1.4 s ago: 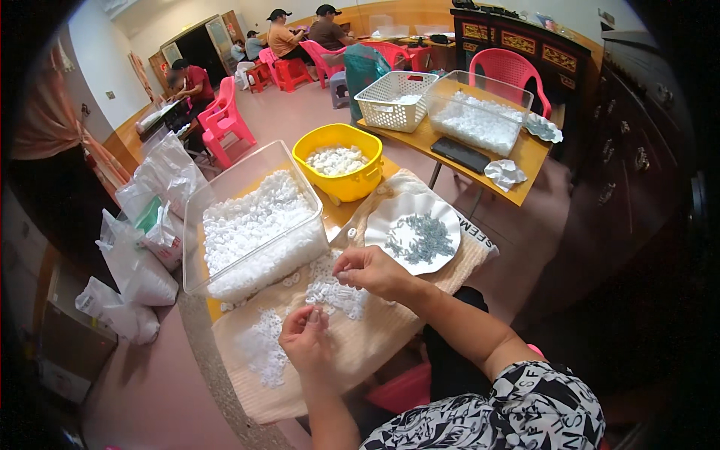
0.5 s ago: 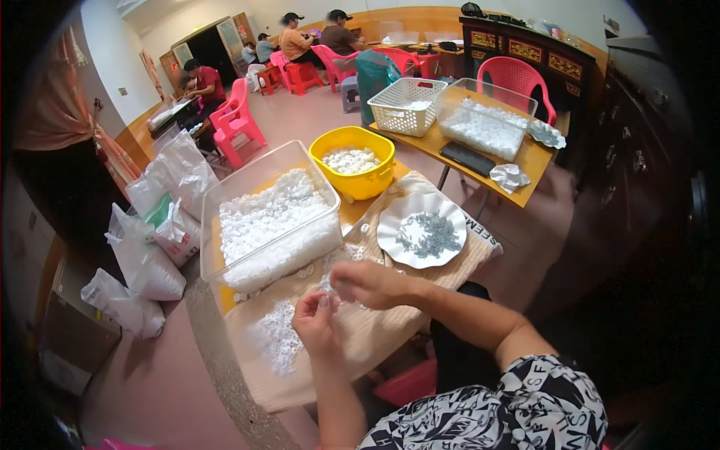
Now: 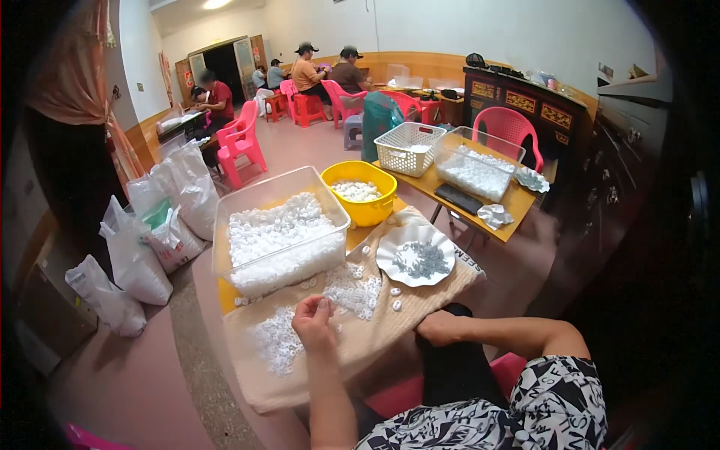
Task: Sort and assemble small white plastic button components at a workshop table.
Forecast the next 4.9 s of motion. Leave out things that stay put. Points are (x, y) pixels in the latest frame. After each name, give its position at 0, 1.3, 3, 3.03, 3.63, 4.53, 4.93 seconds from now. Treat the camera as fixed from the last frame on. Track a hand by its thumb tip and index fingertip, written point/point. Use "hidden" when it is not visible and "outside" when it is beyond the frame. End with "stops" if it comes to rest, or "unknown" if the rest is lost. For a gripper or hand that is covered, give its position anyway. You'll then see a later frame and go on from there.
small white plastic button insert: (325, 297) (324, 294) (340, 298) stops
left hand: (324, 301)/(322, 298) (322, 300)/(319, 289) (340, 303)/(335, 294) stops
right hand: (429, 337)/(426, 333) (353, 293)/(349, 292) (346, 293)/(343, 294) (346, 294)/(344, 294) (343, 298)/(343, 298) stops

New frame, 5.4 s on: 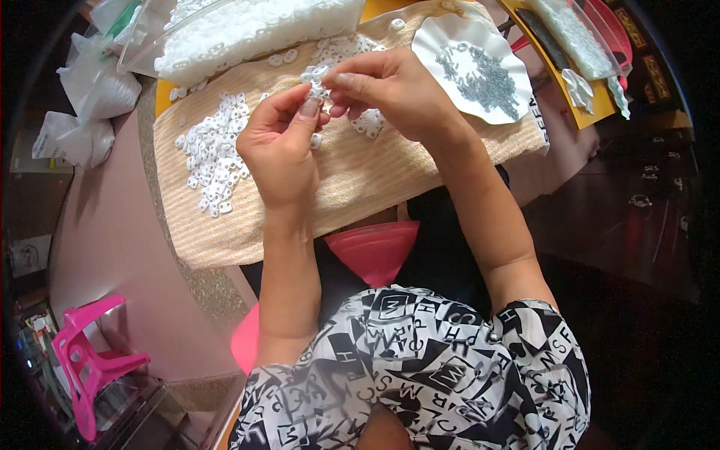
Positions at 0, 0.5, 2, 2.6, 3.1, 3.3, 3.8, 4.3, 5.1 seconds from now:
small white plastic button insert: (316, 96) (261, 98) (309, 96) (307, 106) (305, 109) (307, 104) (305, 95) (316, 100) (321, 99)
white oval plastic button shell: hidden hidden (356, 53) (325, 103) (325, 108) (326, 102) (328, 99) (342, 80) (339, 84)
left hand: (312, 102)/(307, 86) (260, 106)/(255, 90) (309, 107)/(307, 90) (304, 110)/(304, 95) (304, 116)/(302, 100) (305, 114)/(304, 96) (301, 107)/(301, 88) (314, 110)/(315, 88) (320, 110)/(318, 87)
right hand: (338, 79)/(328, 85) (366, 72)/(359, 61) (364, 52)/(352, 47) (328, 103)/(331, 102) (328, 113)/(324, 105) (330, 110)/(325, 103) (339, 101)/(321, 86) (352, 82)/(341, 73) (348, 89)/(333, 72)

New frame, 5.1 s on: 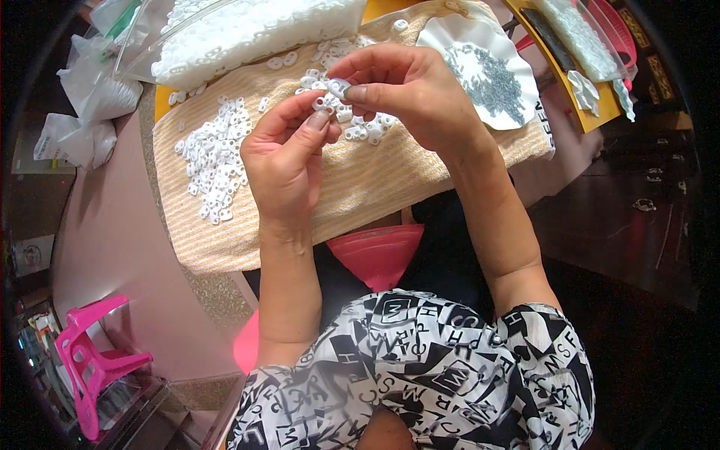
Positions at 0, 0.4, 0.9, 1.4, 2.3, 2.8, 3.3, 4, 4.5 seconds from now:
small white plastic button insert: (322, 105) (322, 108) (319, 113) (331, 128) (340, 131) (339, 128) (336, 122) hidden hidden
white oval plastic button shell: (340, 89) (332, 99) (323, 104) (335, 115) (342, 124) (340, 119) (337, 114) hidden hidden
left hand: (320, 116)/(318, 92) (323, 115)/(319, 94) (325, 121)/(311, 95) (342, 138)/(331, 99) (354, 135)/(343, 111) (355, 132)/(337, 97) (338, 130)/(327, 92) (311, 123)/(302, 102) (308, 125)/(311, 111)
right hand: (350, 95)/(333, 76) (338, 103)/(327, 87) (336, 103)/(322, 95) (348, 113)/(343, 96) (352, 122)/(359, 114) (352, 118)/(358, 111) (347, 111)/(342, 108) outside (462, 48)/(459, 32)

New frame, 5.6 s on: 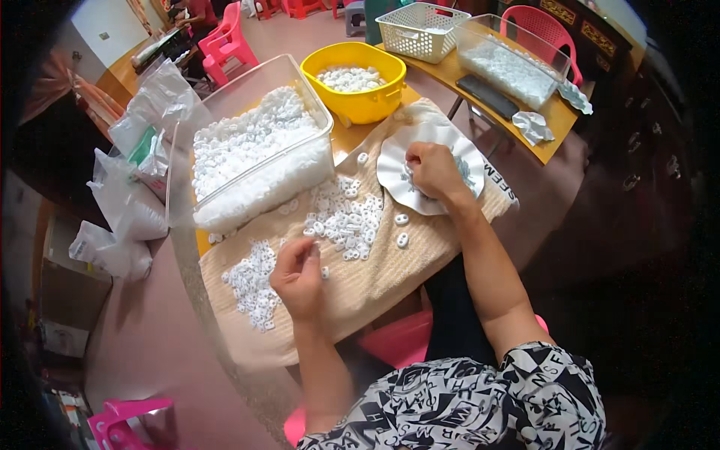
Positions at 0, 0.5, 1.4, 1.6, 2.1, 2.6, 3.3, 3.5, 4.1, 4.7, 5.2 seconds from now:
small white plastic button insert: (315, 244) (307, 237) (317, 239) (319, 240) (326, 240) (324, 239) (322, 241) (320, 238) (314, 237) (285, 240) (297, 239)
left hand: (315, 248)/(311, 241) (305, 244)/(300, 231) (318, 245)/(310, 231) (318, 245)/(309, 232) (324, 244)/(319, 231) (320, 245)/(315, 232) (321, 242)/(316, 240) (321, 239)/(317, 236) (314, 240)/(308, 232) (283, 245)/(276, 238) (292, 243)/(287, 236)
right hand: (413, 157)/(409, 156) (414, 155)/(409, 151) (417, 161)/(413, 161) (420, 146)/(416, 143) (328, 219)/(327, 223) (326, 224)/(323, 227) (324, 233)/(325, 239) (323, 232)/(323, 235) (327, 217)/(324, 214) (321, 218)/(320, 208) (325, 215)/(318, 208)

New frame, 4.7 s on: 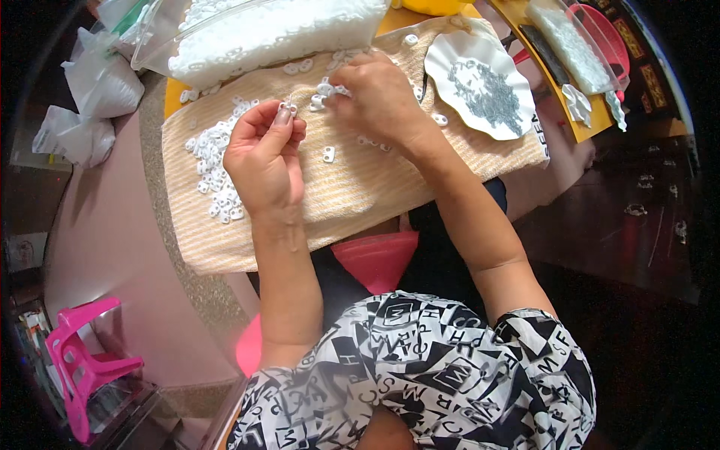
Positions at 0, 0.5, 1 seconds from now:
small white plastic button insert: (288, 108) (306, 108) (332, 111)
white oval plastic button shell: hidden (350, 81) (360, 93)
left hand: (283, 113)/(276, 103) (298, 113)/(293, 102) (325, 119)/(323, 103)
right hand: (338, 95)/(340, 83) (356, 87)/(346, 78) (370, 95)/(356, 82)

